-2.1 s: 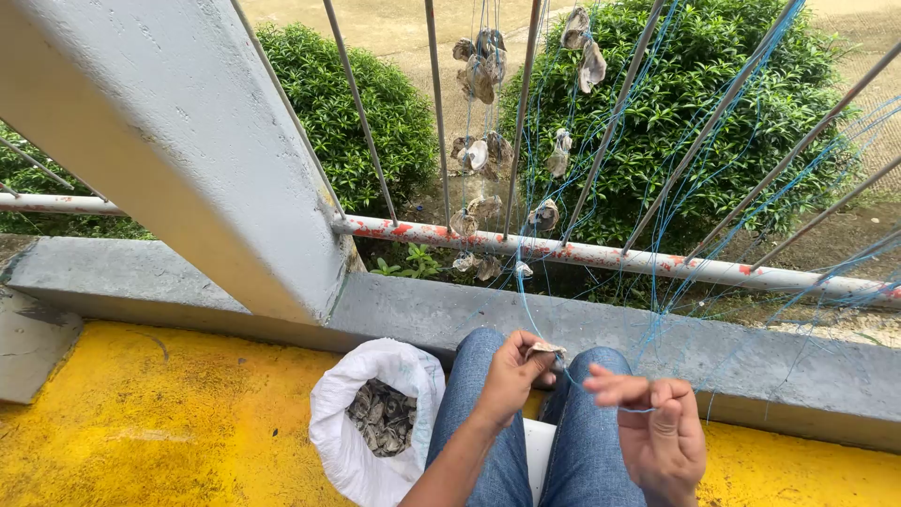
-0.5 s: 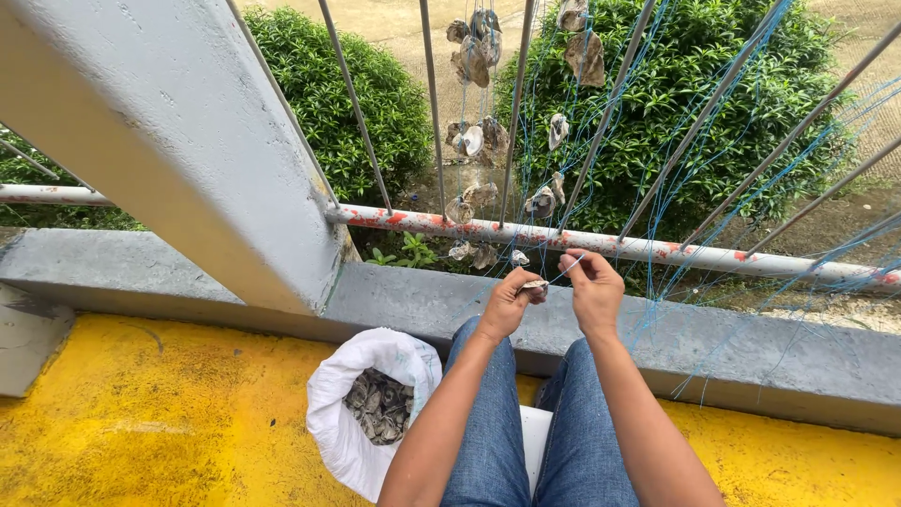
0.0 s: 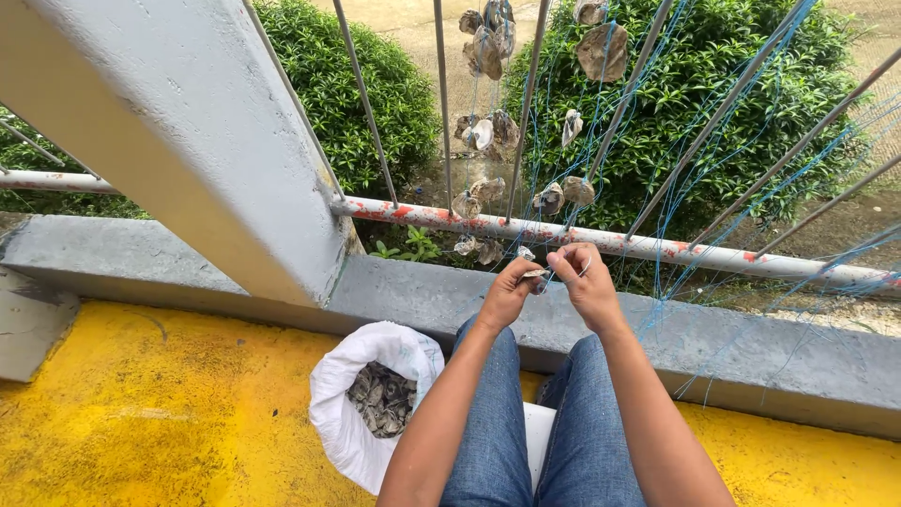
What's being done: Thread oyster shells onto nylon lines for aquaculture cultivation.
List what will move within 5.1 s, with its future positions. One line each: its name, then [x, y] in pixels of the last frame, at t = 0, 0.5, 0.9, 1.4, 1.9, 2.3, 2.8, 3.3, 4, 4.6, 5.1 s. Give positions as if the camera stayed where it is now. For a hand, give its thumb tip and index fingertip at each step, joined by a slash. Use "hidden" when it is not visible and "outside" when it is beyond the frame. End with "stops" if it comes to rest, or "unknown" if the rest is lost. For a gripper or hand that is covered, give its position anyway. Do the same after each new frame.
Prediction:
small whitish oyster shell: [535, 273] [535, 275] [541, 280] [544, 285] [520, 272] [545, 231] stops
small beige oyster shell: hidden hidden hidden hidden hidden hidden hidden hidden [537, 274] [567, 273] [567, 269]
blue nylon line: [553, 268] [555, 300] [541, 336] [538, 337] [547, 360] [572, 327] [561, 324] [562, 301] [624, 301] [625, 280] [614, 291]
left hand: [540, 278]/[544, 273] [538, 277]/[540, 273] [543, 281]/[551, 274] [548, 281]/[552, 277] [525, 276]/[528, 270] [399, 344]/[400, 345] unknown
right hand: [554, 258]/[557, 260] [575, 344]/[567, 313] [552, 387]/[546, 364] [547, 386]/[540, 362] [559, 396]/[554, 383] [584, 391]/[572, 385] [574, 393]/[563, 388] [583, 377]/[570, 373] [614, 300]/[600, 285] [589, 279]/[593, 267] [581, 281]/[587, 271]

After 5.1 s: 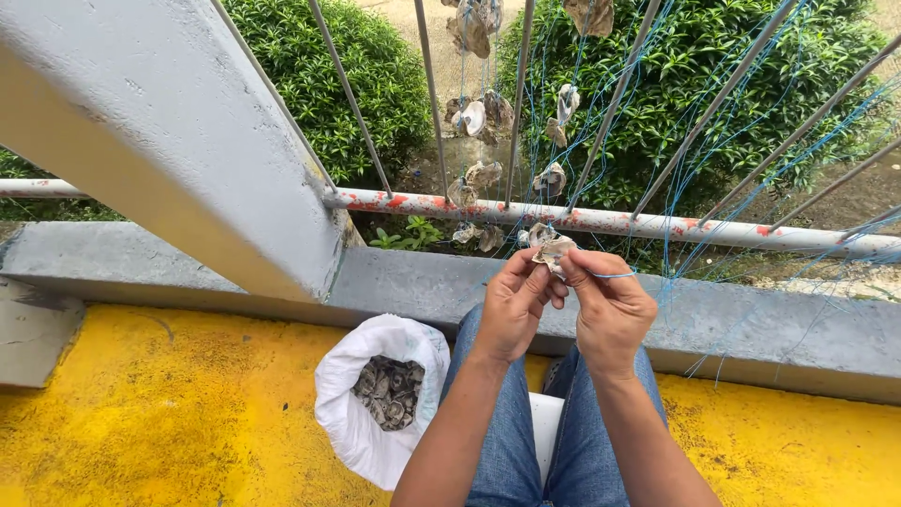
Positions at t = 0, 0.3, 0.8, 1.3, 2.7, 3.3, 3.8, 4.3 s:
small beige oyster shell: [553, 255] [555, 258] [554, 281] [541, 327] [526, 319] [535, 339] [534, 349] [535, 356]
blue nylon line: [602, 276] [601, 278] [583, 277] [555, 291] [548, 310] [538, 304] [535, 304] [548, 317]
left hand: [542, 269]/[554, 251] [543, 271]/[549, 254] [545, 281]/[555, 259] [539, 324]/[538, 314] [535, 317]/[533, 304] [532, 323]/[539, 320] [536, 333]/[538, 332] [539, 342]/[542, 341]
right hand: [568, 267]/[574, 257] [566, 272]/[571, 259] [571, 282]/[570, 271] [554, 313]/[544, 312] [575, 292]/[584, 270] [549, 310]/[547, 300] [540, 316]/[540, 304] [552, 320]/[550, 310]

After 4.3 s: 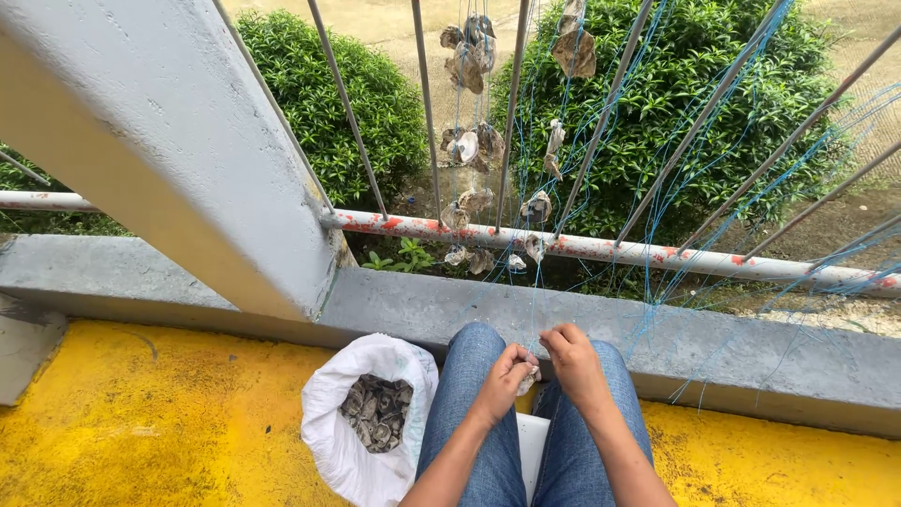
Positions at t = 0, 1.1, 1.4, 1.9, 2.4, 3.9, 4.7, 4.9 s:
small beige oyster shell: [527, 379] [515, 401] [523, 407] [536, 401] [531, 382] [551, 360] [543, 363] [544, 372]
blue nylon line: [539, 339] [544, 360] [546, 379] [534, 354] [520, 322] [551, 324] [531, 321] [530, 323]
left hand: [530, 364]/[533, 364] [521, 383]/[525, 382] [526, 393]/[533, 399] [538, 373]/[541, 387] [528, 331]/[532, 340] [553, 343]/[554, 337] [539, 340]/[542, 349] [540, 344]/[542, 351]
right hand: [543, 343]/[542, 333] [544, 382]/[535, 371] [543, 404]/[538, 389] [550, 410]/[554, 387] [541, 388]/[542, 381] [561, 338]/[561, 328] [552, 361]/[548, 341] [561, 371]/[542, 349]

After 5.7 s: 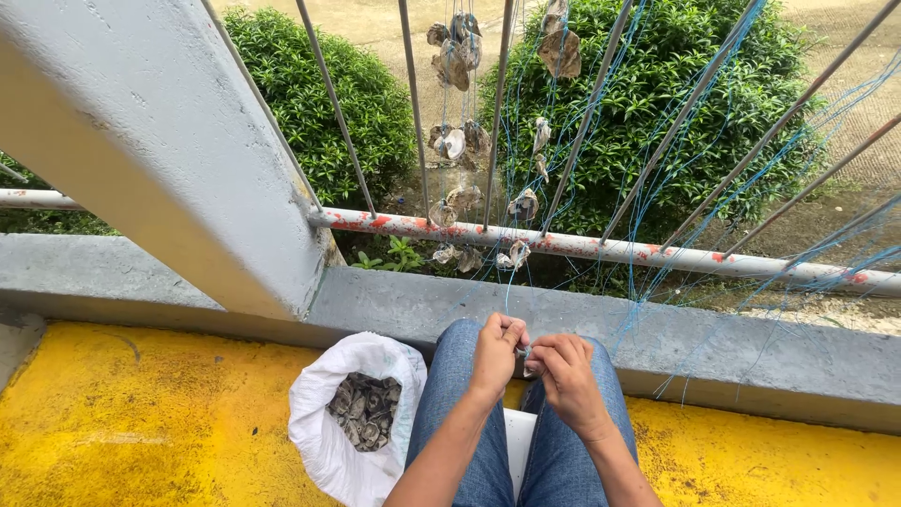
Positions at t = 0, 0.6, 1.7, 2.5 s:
blue nylon line: [507, 308] [532, 330] [548, 307] [522, 329]
left hand: [521, 322]/[522, 329] [532, 357]/[539, 361] [535, 371]/[538, 372] [526, 350]/[532, 354]
right hand: [531, 365]/[534, 357] [532, 349]/[542, 347] [553, 322]/[546, 314] [539, 368]/[544, 364]

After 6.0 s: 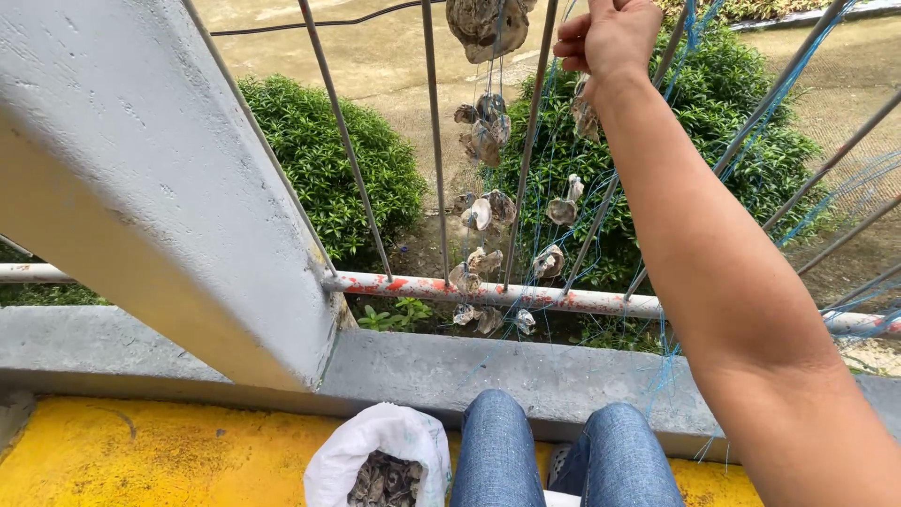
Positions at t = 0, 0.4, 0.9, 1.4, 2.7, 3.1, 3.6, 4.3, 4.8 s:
large white oyster shell: hidden hidden hidden hidden [472, 441] [535, 431] [492, 397] [491, 374] [527, 352]
blue nylon line: [567, 17] [566, 18] [557, 24] [568, 36] [591, 331] [555, 430] [600, 478] [550, 373] [577, 379]
right hand: outside/[583, 10] outside/[583, 10] outside/[574, 12] outside/[577, 23] [593, 359]/[577, 356] [552, 454]/[541, 450] outside [898, 465]/[892, 468] [591, 390]/[592, 372]

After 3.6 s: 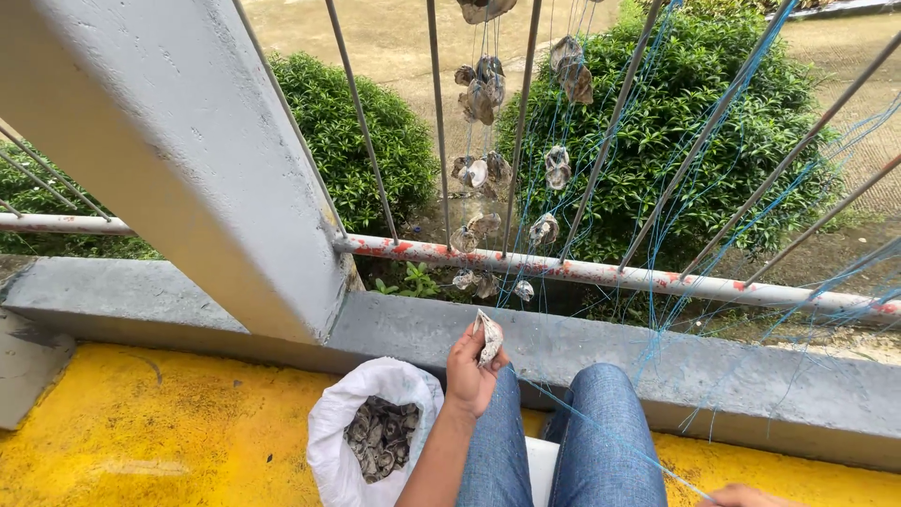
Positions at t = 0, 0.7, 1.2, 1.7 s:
large white oyster shell: [487, 338] [487, 318] [518, 289] [525, 300]
blue nylon line: [584, 418] [544, 323] [559, 307] [545, 300]
left hand: [482, 329]/[495, 331] [485, 312]/[487, 300] [490, 281]/[521, 258] [504, 288]/[528, 264]
right hand: [693, 498]/[693, 495] [864, 407]/[858, 409] [571, 316]/[574, 301] [545, 306]/[546, 298]

